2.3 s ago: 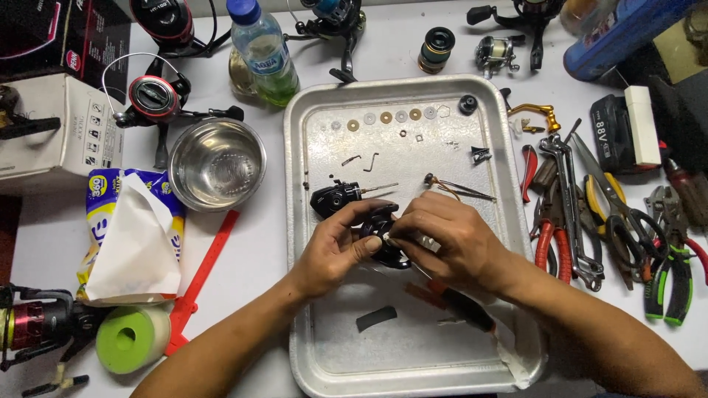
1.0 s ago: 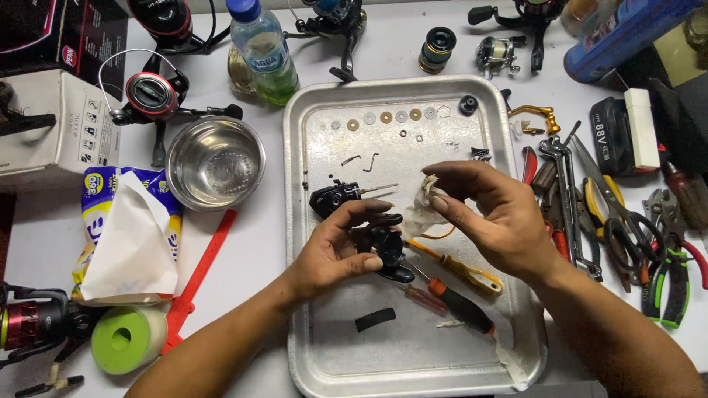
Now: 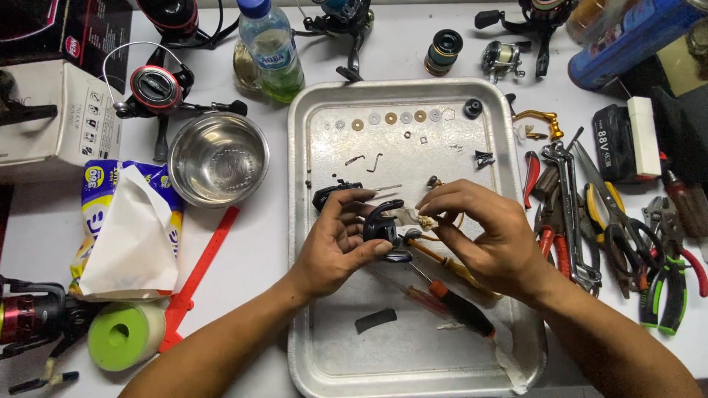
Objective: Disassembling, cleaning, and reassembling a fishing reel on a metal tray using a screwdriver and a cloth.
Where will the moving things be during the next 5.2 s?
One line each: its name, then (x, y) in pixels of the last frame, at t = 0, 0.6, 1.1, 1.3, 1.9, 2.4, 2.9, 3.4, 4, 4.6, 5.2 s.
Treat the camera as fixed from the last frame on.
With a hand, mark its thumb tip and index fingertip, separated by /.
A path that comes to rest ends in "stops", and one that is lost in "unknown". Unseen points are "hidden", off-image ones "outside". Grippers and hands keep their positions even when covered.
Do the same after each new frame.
black reel rotor: (382, 231) (376, 259) (374, 249) (373, 244) (378, 243) (382, 248) (374, 239) (385, 252) (372, 238) (359, 231) (352, 225)
crumpled white tissue: (418, 220) (388, 241) (380, 223) (368, 223) (366, 225) (365, 234) (356, 220) (366, 227) (357, 221) (336, 213) (368, 208)
left hand: (384, 244)/(371, 195) (402, 265)/(410, 224) (369, 223)/(379, 208) (365, 218)/(380, 204) (362, 219)/(379, 208) (372, 232)/(393, 214) (361, 221)/(376, 205) (378, 226)/(387, 216) (361, 225)/(379, 204) (349, 216)/(374, 197) (336, 213)/(351, 182)
right hand: (429, 222)/(421, 214) (394, 242)/(393, 245) (401, 236)/(393, 218) (395, 235)/(390, 225) (406, 224)/(398, 222) (400, 226)/(405, 221) (402, 239)/(395, 225) (403, 235)/(395, 234) (399, 242)/(384, 228) (402, 252)/(379, 227) (454, 264)/(448, 258)

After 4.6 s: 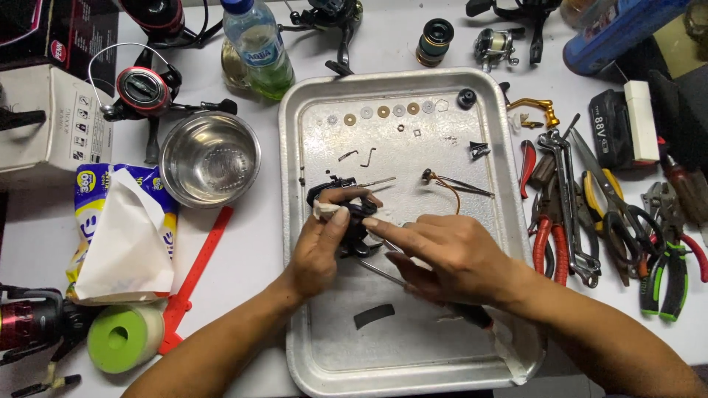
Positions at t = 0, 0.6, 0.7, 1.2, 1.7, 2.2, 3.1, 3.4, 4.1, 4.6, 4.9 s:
black reel rotor: (353, 228) (345, 222) (343, 222) (337, 231) (353, 237) (363, 237) (360, 245) stops
crumpled white tissue: (329, 210) (360, 204) (360, 203) (357, 215) (342, 231) (348, 242) (362, 268) (356, 265) (350, 268) (358, 261) (355, 264)
screwdriver with black and orange handle: (462, 310) (462, 310) (462, 310) (407, 263) (400, 242) (405, 241) (398, 251) stops
left hand: (342, 213)/(367, 192) (328, 210)/(342, 178) (327, 208)/(342, 178) (322, 214)/(345, 189) (345, 227)/(363, 197) (360, 235)/(375, 205) (388, 283)/(371, 217) (390, 267)/(367, 220) stops
right hand: (396, 247)/(371, 223) (450, 258)/(445, 252) (443, 273)/(443, 267) (415, 275)/(430, 269) (426, 249)/(424, 251) (428, 246)/(419, 241) (426, 255)/(422, 253) (420, 252)/(418, 250) (416, 253)/(417, 255) stops

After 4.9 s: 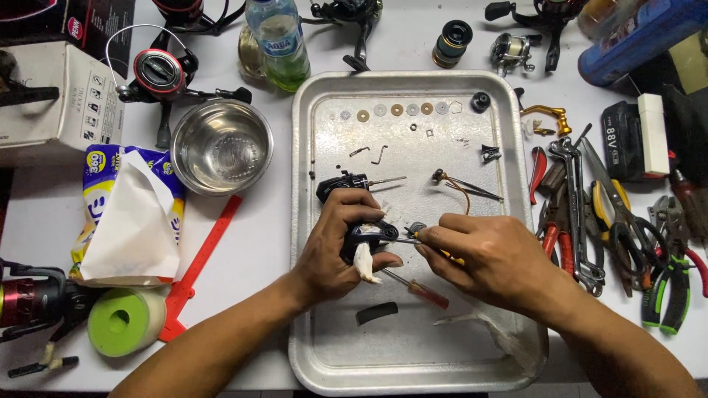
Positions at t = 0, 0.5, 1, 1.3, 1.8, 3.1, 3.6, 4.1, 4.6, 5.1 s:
black reel rotor: (366, 237) (366, 234) (365, 238) (362, 238) (358, 226) (357, 228) (355, 227) (351, 220) (364, 228) (364, 228)
crumpled white tissue: (364, 259) (353, 261) (372, 253) (368, 251) (392, 230) (390, 225) (386, 225) (385, 218) (368, 241) (375, 243)
screwdriver with black and orange handle: (412, 241) (408, 243) (412, 235) (411, 236) (406, 226) (400, 232) (400, 228) (411, 225) (420, 214) (418, 235)
left hand: (398, 260)/(381, 213) (398, 256)/(381, 209) (397, 260)/(381, 214) (395, 260)/(381, 214) (375, 234)/(374, 197) (382, 238)/(378, 208) (375, 234)/(371, 204) (369, 221)/(368, 194) (386, 263)/(375, 206) (363, 244)/(372, 200)
right hand: (424, 247)/(429, 250) (423, 248)/(423, 250) (423, 244)/(426, 247) (421, 242)/(431, 250) (419, 239)/(423, 240) (412, 245)/(421, 256) (410, 240)/(423, 254) (429, 234)/(432, 245) (440, 214)/(414, 197) (431, 237)/(442, 255)

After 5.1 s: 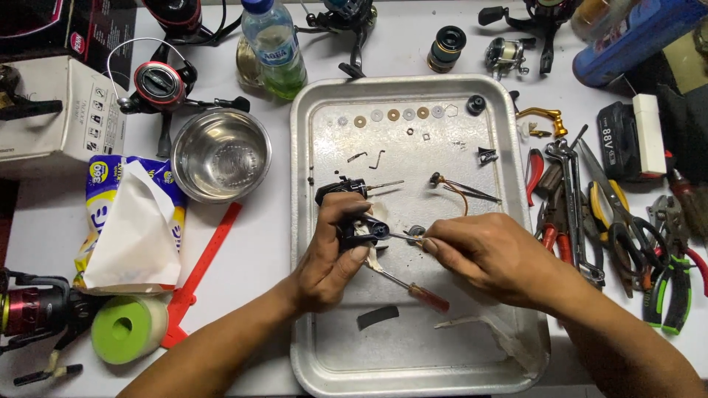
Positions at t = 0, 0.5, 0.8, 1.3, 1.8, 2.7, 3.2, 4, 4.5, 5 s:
black reel rotor: (360, 232) (362, 236) (361, 234) (361, 245) stops
crumpled white tissue: (371, 248) (377, 248) (375, 244) (376, 223) (382, 212) (377, 218) (374, 222) (379, 231) (380, 224) (380, 232)
screwdriver with black and orange handle: (414, 239) (407, 244) (405, 238) (405, 238) (409, 233) (401, 241) (398, 243) (399, 253) (397, 241) (399, 251)
left hand: (359, 248)/(367, 205) (368, 255)/(367, 210) (369, 251)/(364, 207) (368, 260)/(361, 217) (364, 262)/(355, 215) (359, 267)/(353, 211) (357, 261)/(347, 202) (356, 262)/(342, 198) (354, 265)/(344, 203) (356, 264)/(350, 199)
right hand: (427, 240)/(438, 257) (421, 245)/(430, 261) (418, 243)/(427, 259) (423, 240)/(439, 258) (431, 232)/(441, 253) (416, 245)/(431, 264) (416, 245)/(424, 261) (411, 255)/(425, 269) (414, 244)/(427, 261) (412, 255)/(422, 266)

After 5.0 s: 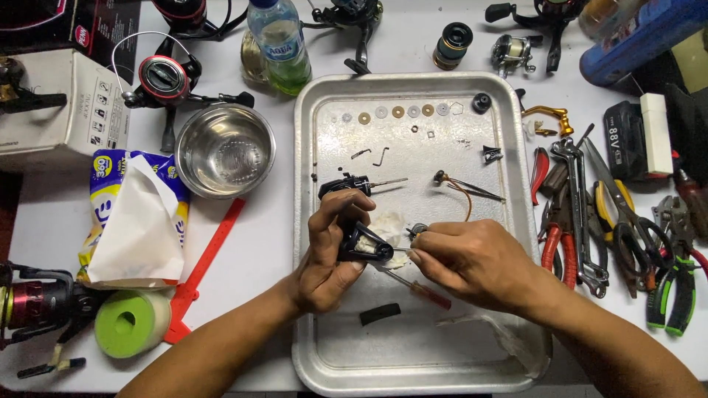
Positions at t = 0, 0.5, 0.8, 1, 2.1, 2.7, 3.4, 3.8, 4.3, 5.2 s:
black reel rotor: (361, 244) (363, 233) (363, 233) (359, 226) (363, 221) (362, 222) (362, 221) (364, 222) (363, 224) (359, 233)
crumpled white tissue: (385, 229) (387, 227) (384, 218) (381, 213) (371, 245) (367, 243) (371, 238) (375, 231) (372, 233) (381, 229)
screwdriver with black and orange handle: (403, 249) (405, 239) (406, 242) (413, 238) (402, 237) (400, 236) (407, 243) (405, 234) (400, 241) (402, 228)
left hand: (360, 261)/(355, 195) (359, 256)/(358, 194) (372, 253)/(374, 217) (367, 245)/(369, 212) (355, 252)/(369, 188) (355, 256)/(360, 175) (366, 241)/(354, 174) (372, 245)/(359, 179) (366, 252)/(361, 183) (348, 256)/(355, 165)
right hand: (416, 252)/(426, 264) (420, 242)/(430, 255) (422, 247)/(436, 256) (430, 244)/(444, 255) (418, 246)/(429, 251) (417, 245)/(428, 250) (425, 246)/(434, 255) (421, 242)/(427, 248) (415, 245)/(429, 255) (415, 230)/(425, 235)

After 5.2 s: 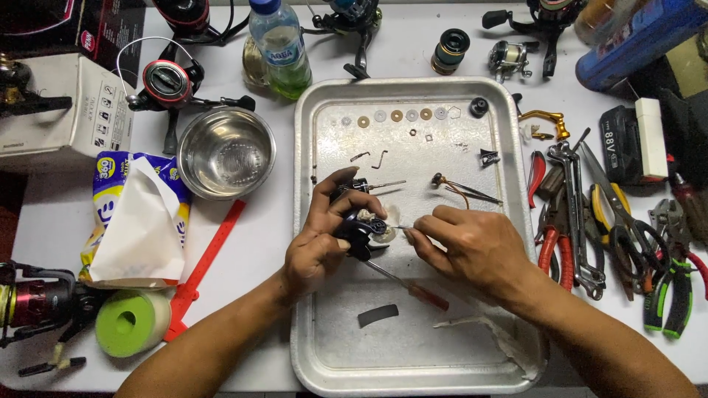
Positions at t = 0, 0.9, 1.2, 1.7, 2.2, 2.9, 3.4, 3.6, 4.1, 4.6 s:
black reel rotor: (357, 233) (354, 236) (357, 233) (357, 234) (351, 232) (341, 240) (340, 233) (339, 229) (341, 230) (350, 227)
crumpled white tissue: (379, 230) (380, 232) (385, 234) (383, 235) (380, 232) (372, 239) (370, 231) (365, 220) (364, 218) (373, 215)
screwdriver with black and orange handle: (400, 229) (397, 231) (397, 227) (398, 227) (399, 224) (393, 239) (408, 226) (457, 183) (438, 215) (471, 245)
left hand: (347, 256)/(354, 167) (336, 254)/(359, 169) (339, 250)/(376, 176) (337, 246)/(382, 186) (328, 228)/(373, 196) (342, 235)/(366, 186) (335, 212)/(345, 171) (334, 204)/(345, 182) (341, 206)/(345, 186) (327, 194)/(352, 181)
right hand: (413, 231)/(423, 237) (409, 239)/(420, 244) (410, 233)/(422, 242) (411, 235)/(425, 248) (417, 230)/(424, 244) (403, 243)/(419, 264) (426, 236)/(431, 249) (466, 205)/(469, 204) (451, 237)/(456, 226) (404, 294)/(404, 278)

